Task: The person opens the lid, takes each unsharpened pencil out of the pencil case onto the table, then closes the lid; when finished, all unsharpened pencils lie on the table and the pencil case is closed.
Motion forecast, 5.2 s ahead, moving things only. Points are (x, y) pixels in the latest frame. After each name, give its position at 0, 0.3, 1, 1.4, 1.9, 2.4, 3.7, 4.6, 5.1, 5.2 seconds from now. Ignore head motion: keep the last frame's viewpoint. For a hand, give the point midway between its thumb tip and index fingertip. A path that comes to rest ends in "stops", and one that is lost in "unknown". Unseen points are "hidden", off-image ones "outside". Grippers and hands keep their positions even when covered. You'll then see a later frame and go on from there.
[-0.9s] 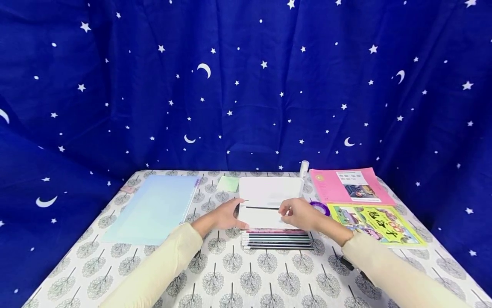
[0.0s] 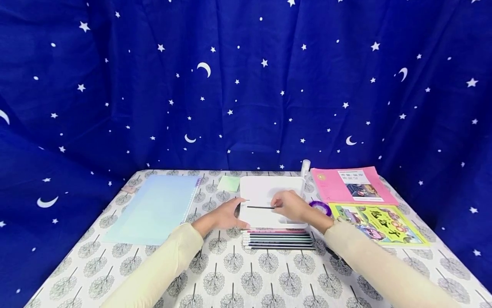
black unsharpened pencil: (273, 208) (272, 208) (272, 209) (274, 206) (279, 211) (283, 220) (280, 246) (279, 247) stops
right hand: (280, 209) (279, 210) (277, 210) (279, 206) (284, 213) (289, 223) (286, 250) (284, 252) stops

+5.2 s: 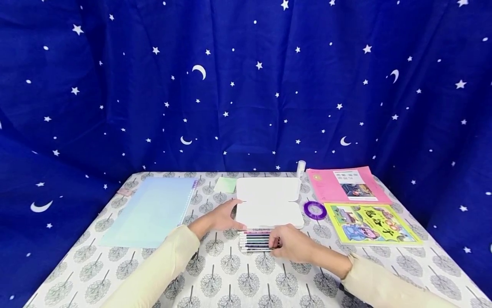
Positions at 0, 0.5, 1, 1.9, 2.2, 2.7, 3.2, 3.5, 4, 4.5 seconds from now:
white pencil case with hinged lid: (268, 201) (268, 201) (268, 201) (269, 202) (269, 201) (269, 203) (270, 212) stops
left hand: (253, 214) (253, 214) (253, 214) (251, 184) (254, 184) (252, 187) (252, 207) (252, 213) stops
right hand: (278, 253) (280, 252) (280, 232) (296, 194) (302, 188) (306, 188) (306, 208) (305, 213) stops

